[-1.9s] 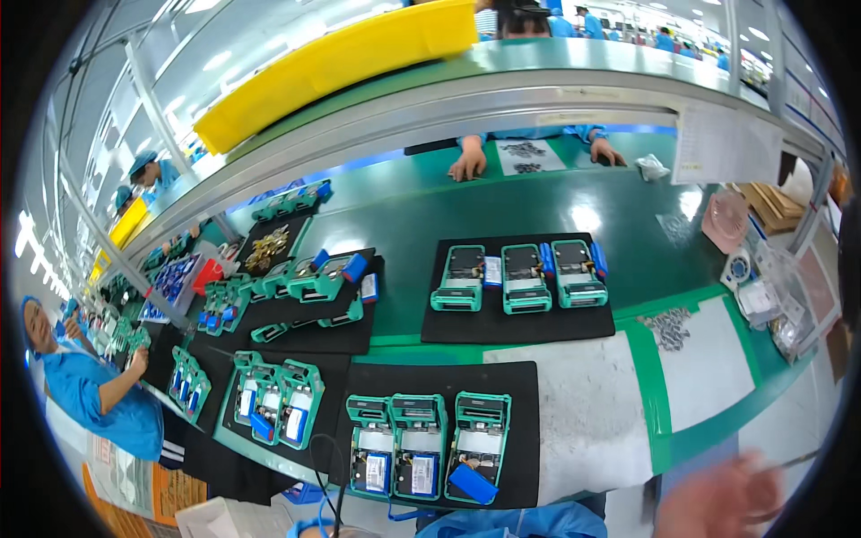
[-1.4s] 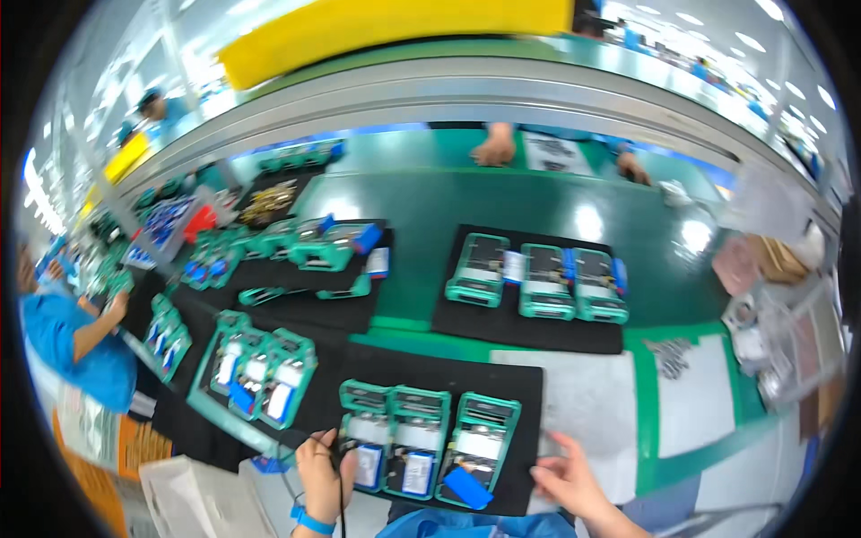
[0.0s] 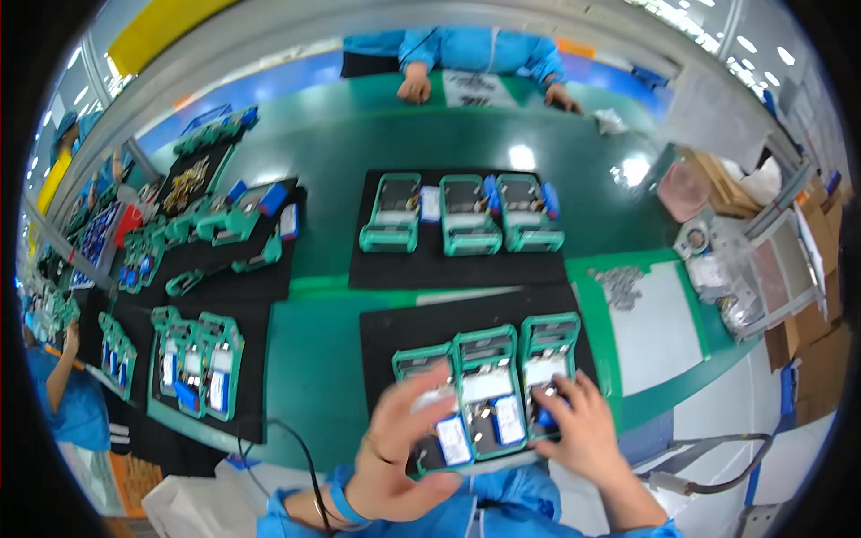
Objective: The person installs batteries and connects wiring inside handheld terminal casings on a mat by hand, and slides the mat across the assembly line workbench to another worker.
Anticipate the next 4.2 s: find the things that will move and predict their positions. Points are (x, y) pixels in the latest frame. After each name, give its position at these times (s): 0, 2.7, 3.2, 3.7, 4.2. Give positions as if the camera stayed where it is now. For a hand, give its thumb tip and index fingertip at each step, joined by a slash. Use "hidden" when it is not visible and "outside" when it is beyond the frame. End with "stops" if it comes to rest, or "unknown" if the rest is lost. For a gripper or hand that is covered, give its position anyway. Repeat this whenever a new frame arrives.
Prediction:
green terminal casing: (549, 374) (660, 361) (656, 356) (663, 370) (627, 344)
right hand: (538, 445)/(538, 396) (684, 420)/(651, 355) (682, 415)/(645, 356) (677, 421)/(643, 363) (656, 400)/(614, 336)

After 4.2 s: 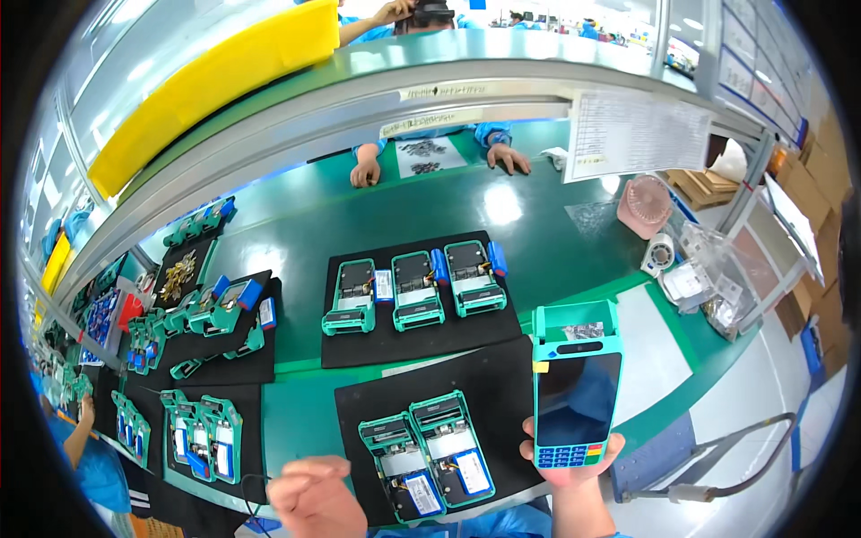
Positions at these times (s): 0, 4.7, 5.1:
green terminal casing: (576, 390) (456, 436) (499, 412)
blue battery pack: hidden (474, 466) (534, 457)
left hand: (280, 523)/(294, 482) outside/(397, 481) (528, 481)/(543, 433)
right hand: (620, 437)/(567, 382) (643, 370)/(631, 354) (578, 353)/(577, 344)

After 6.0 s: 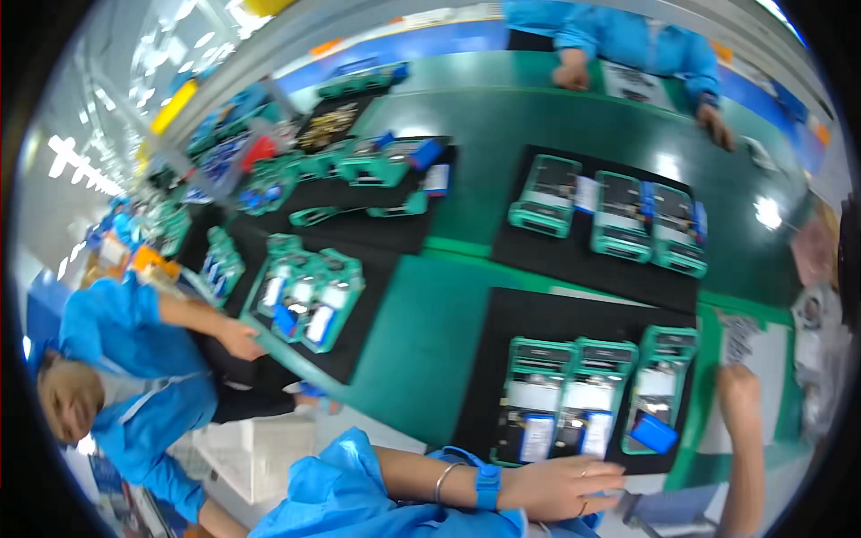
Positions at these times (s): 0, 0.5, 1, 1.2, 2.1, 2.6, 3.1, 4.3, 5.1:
green terminal casing: (592, 399) (592, 399) (592, 399) (592, 399) (592, 399) (592, 399) (590, 395) (600, 382) (597, 382)
left hand: (588, 505)/(606, 490) (324, 366)/(338, 365) (336, 445)/(355, 417) (544, 478)/(568, 450) (626, 459)/(656, 429) (619, 462)/(650, 429) (555, 460)/(587, 433) (578, 455)/(610, 428) (569, 462)/(594, 435)
right hand: (725, 383)/(726, 384) (731, 367)/(730, 368) (728, 375)/(728, 380) (712, 375)/(713, 377) (662, 406)/(665, 397) (680, 375)/(687, 372) (732, 366)/(733, 360) (726, 369)/(729, 372) (623, 401)/(621, 388)

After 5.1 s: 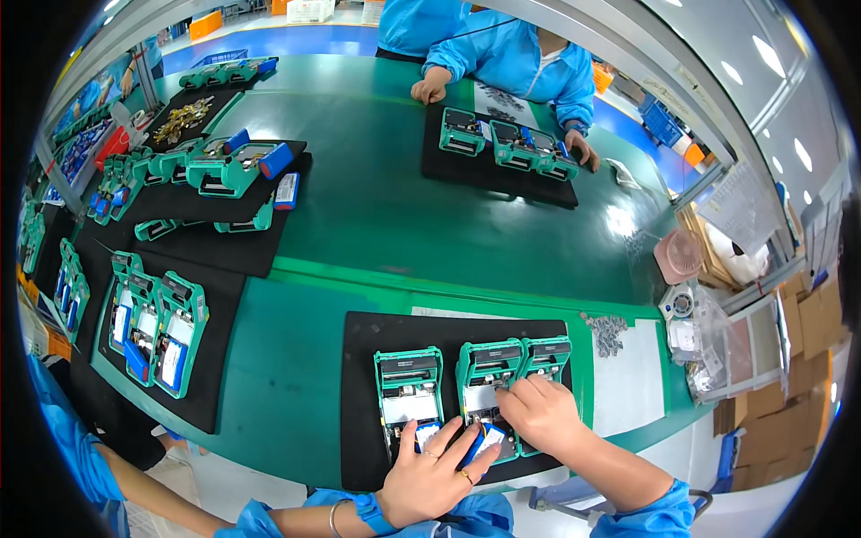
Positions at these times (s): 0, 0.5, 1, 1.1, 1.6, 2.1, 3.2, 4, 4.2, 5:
green terminal casing: (410, 403) (410, 403) (403, 397) (403, 397) (398, 410) (398, 410) (418, 420) stops
blue battery pack: (428, 436) (428, 436) (440, 448) (443, 451) (398, 445) (368, 441) stops
left hand: (476, 476)/(494, 447) (472, 474)/(500, 449) (449, 477)/(459, 435) (440, 475)/(448, 430) (389, 466)/(382, 430) (336, 380)/(341, 351) (397, 385)/(389, 357) (410, 388)/(398, 359) (410, 387)/(397, 359) (407, 395)/(391, 354)
right hand: (513, 410)/(508, 398) (511, 403)/(509, 392) (600, 358)/(602, 353) (615, 358)/(615, 354) (610, 357)/(609, 348) (613, 364)/(615, 363) (486, 421)/(476, 411) (453, 424)/(444, 418) (451, 425)/(442, 419) (446, 411)/(441, 403)

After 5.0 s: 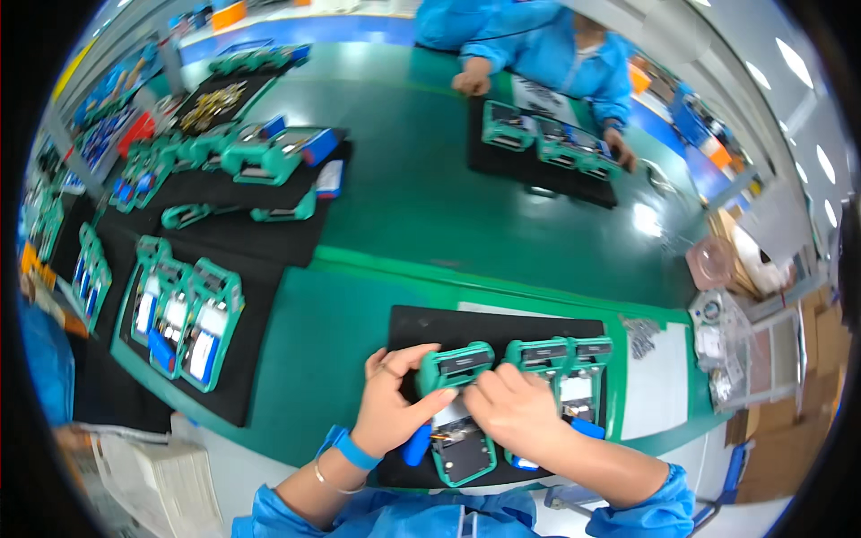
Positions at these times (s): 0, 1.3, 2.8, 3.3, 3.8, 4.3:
black work mat: (491, 393) (491, 393) (487, 388) (478, 378) (399, 298) (489, 271)
green terminal casing: (583, 387) (583, 387) (573, 391) (566, 380) (442, 229) (459, 209)
green terminal casing: (537, 390) (537, 390) (494, 399) (480, 392) (406, 295) (504, 255)
green terminal casing: (457, 414) (429, 395) (415, 393) (401, 397) (379, 363) (555, 298)
blue battery pack: (587, 429) (587, 429) (538, 391) (529, 384) (422, 262) (483, 237)
blue battery pack: (523, 461) hidden (462, 432) (450, 429) (419, 343) (553, 264)
blue battery pack: (417, 443) (417, 443) (387, 425) (372, 429) (388, 410) (595, 311)
left hand: (448, 393)/(433, 351) (512, 457)/(503, 407) (479, 307)/(453, 304) (450, 309)/(440, 302) (318, 295)/(321, 298) (469, 321)/(482, 311)
right hand: (484, 409)/(482, 401) (614, 398)/(621, 388) (517, 499)/(500, 488) (528, 490)/(507, 467) (541, 346)/(532, 328) (612, 349)/(609, 343)

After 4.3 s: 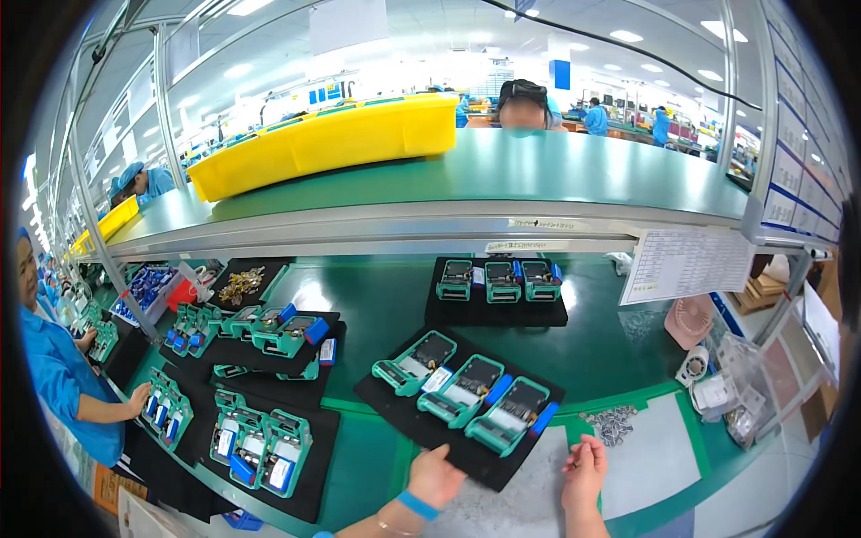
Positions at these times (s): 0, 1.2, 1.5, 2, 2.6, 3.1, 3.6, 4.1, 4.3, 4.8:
black work mat: (460, 403) (494, 369) stops
green terminal casing: (417, 363) (443, 353) stops
green terminal casing: (461, 390) (503, 356) stops
green terminal casing: (509, 416) (551, 357) stops
blue battery pack: (437, 381) (472, 359) stops
blue battery pack: (498, 390) (525, 343) stops
blue battery pack: (543, 418) (570, 346) stops
black work mat: (269, 451) (348, 474) (358, 471) (480, 489) (488, 489) stops
green terminal casing: (227, 426) (296, 458) (301, 457) (428, 489) (438, 487) (438, 489) (446, 491) stops
green terminal casing: (250, 447) (328, 476) (339, 477) (484, 496) (496, 494) stops
green terminal casing: (285, 453) (375, 477) (387, 476) (533, 481) (546, 478) stops
blue battery pack: (225, 443) (297, 477) (305, 478) (444, 510) (458, 508) (400, 499) (396, 512) stops
left hand: (446, 443)/(459, 435) (302, 494)/(285, 472) (276, 473)/(268, 461) (382, 509)/(374, 491) outside/(449, 498) (387, 512)/(388, 488) (425, 461)/(428, 447) (437, 472)/(428, 459) (437, 473)/(429, 459) (439, 481)/(429, 454)
right hand: (586, 444)/(583, 439) (456, 504)/(463, 485) (429, 508)/(448, 477) (578, 500)/(583, 484) (629, 434)/(630, 429) (629, 463)/(630, 460) (595, 470)/(593, 468) (466, 498)/(459, 492) (465, 498)/(458, 492) (463, 492)/(459, 487)

